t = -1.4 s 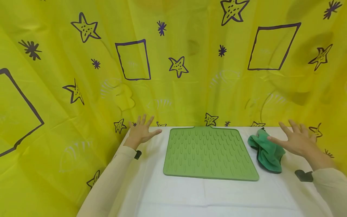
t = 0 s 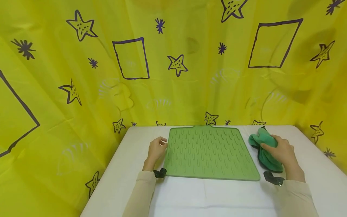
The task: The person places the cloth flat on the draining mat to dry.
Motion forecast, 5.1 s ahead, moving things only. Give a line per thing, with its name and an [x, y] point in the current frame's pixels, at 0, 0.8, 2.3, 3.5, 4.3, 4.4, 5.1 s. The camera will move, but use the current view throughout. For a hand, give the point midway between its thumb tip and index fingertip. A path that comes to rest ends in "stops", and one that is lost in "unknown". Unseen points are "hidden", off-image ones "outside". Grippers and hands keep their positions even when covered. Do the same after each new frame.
green cloth with dark trim: [266, 149] [265, 149] [243, 141] [219, 142] [212, 148] stops
right hand: [271, 139] [271, 140] [251, 127] [227, 131] [218, 142] [218, 144] [217, 145]

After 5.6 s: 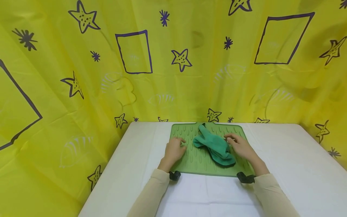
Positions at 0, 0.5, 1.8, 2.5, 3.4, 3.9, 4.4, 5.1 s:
green cloth with dark trim: [215, 146] [215, 146] [216, 140] [213, 142] [210, 139] [210, 141] [211, 147] [210, 147]
left hand: [188, 145] [203, 151] [193, 138] [191, 147] [189, 137] [186, 138] [185, 142] [182, 146]
right hand: [229, 137] [228, 144] [244, 133] [238, 140] [235, 154] [243, 154] [245, 158] [246, 160]

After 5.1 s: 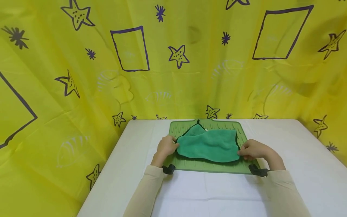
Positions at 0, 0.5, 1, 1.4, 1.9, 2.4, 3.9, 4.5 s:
left hand: [180, 144] [181, 151] [182, 148] [181, 149] [183, 141] [188, 134] [184, 135] [183, 131]
right hand: [245, 156] [248, 158] [244, 155] [244, 154] [247, 140] [242, 133] [242, 136] [239, 131]

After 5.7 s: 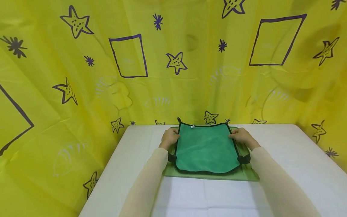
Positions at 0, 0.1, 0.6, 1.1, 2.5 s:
left hand: [181, 135] [181, 134] [181, 135] [179, 154] [179, 159]
right hand: [235, 137] [234, 136] [234, 138] [239, 152] [245, 161]

